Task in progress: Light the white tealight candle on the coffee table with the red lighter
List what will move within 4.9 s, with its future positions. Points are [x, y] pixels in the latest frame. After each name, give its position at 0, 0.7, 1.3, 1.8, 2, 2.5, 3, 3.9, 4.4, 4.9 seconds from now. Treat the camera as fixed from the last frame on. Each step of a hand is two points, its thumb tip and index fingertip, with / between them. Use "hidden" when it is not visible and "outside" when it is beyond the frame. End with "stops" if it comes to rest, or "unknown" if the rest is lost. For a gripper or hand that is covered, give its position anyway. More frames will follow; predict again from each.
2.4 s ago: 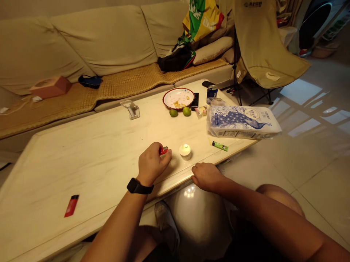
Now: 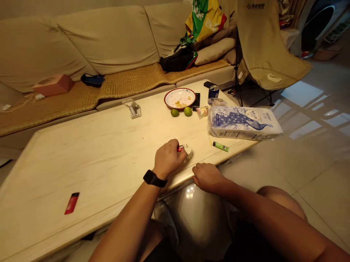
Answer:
red lighter: [180, 148] [180, 147] [163, 149] [158, 150] [159, 150] [161, 151] [175, 149] [180, 147] [163, 147] [154, 151]
left hand: [182, 150]/[178, 150] [183, 149]/[180, 149] [168, 148]/[163, 150] [163, 150]/[157, 151] [164, 150]/[157, 151] [166, 150]/[160, 151] [178, 150]/[174, 150] [183, 150]/[179, 150] [168, 147]/[163, 148] [160, 150]/[154, 151]

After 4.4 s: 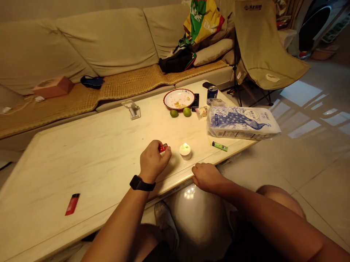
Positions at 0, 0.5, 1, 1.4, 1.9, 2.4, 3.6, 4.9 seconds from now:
red lighter: [163, 148] [154, 151] [157, 151] [162, 150] [178, 149] [180, 148] [159, 150] [160, 150]
left hand: [168, 148]/[162, 149] [159, 150]/[154, 151] [162, 151]/[156, 151] [167, 151]/[161, 151] [180, 150]/[176, 151] [182, 149]/[179, 150] [164, 150]/[158, 151] [165, 150]/[159, 152]

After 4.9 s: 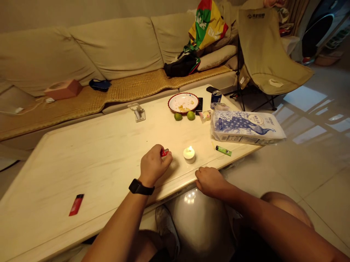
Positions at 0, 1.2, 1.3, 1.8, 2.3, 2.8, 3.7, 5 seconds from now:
red lighter: [165, 153] [184, 150] [184, 151] [177, 151] [166, 152] [165, 153] [178, 154] [176, 152]
left hand: [169, 153]/[164, 154] [186, 152]/[183, 152] [187, 152]/[183, 153] [182, 151]/[176, 152] [171, 153]/[165, 154] [169, 153]/[164, 154] [181, 154]/[177, 154] [182, 152]/[175, 152]

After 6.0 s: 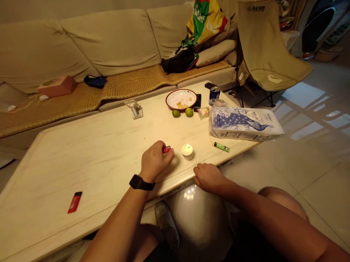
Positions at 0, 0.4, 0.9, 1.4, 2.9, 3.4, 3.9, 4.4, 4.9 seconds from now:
red lighter: [166, 150] [167, 150] [174, 150] [182, 148] [163, 151] [164, 151] [176, 149] [182, 147] [181, 147]
left hand: [171, 150]/[165, 151] [172, 150]/[166, 151] [178, 150]/[173, 150] [184, 149]/[181, 150] [169, 152]/[162, 152] [169, 152]/[163, 152] [180, 150]/[175, 151] [184, 149]/[181, 149] [185, 149]/[180, 149]

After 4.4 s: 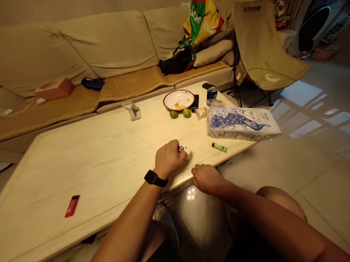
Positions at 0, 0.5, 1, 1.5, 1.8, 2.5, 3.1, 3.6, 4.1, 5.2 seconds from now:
red lighter: [180, 148] [179, 149] [171, 150] [163, 152] [162, 152] [162, 153] [177, 151] [180, 149] [177, 149] [164, 152]
left hand: [181, 150]/[178, 150] [182, 150]/[178, 151] [177, 151]/[170, 151] [168, 152]/[162, 153] [167, 152]/[161, 153] [167, 153]/[161, 154] [180, 151]/[176, 152] [182, 150]/[179, 151] [182, 150]/[176, 150] [169, 152]/[163, 153]

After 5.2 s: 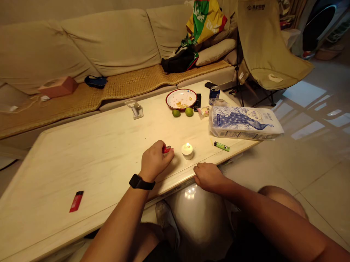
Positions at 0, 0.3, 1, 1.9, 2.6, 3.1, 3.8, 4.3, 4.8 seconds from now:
red lighter: [166, 150] [167, 149] [180, 148] [182, 147] [178, 148] [164, 150] [164, 151] [174, 150] [182, 148]
left hand: [172, 150]/[165, 151] [172, 150]/[166, 151] [183, 150]/[178, 150] [184, 149]/[181, 149] [183, 148]/[177, 149] [169, 151]/[163, 151] [168, 151]/[163, 152] [178, 150]/[173, 150] [185, 149]/[181, 149]

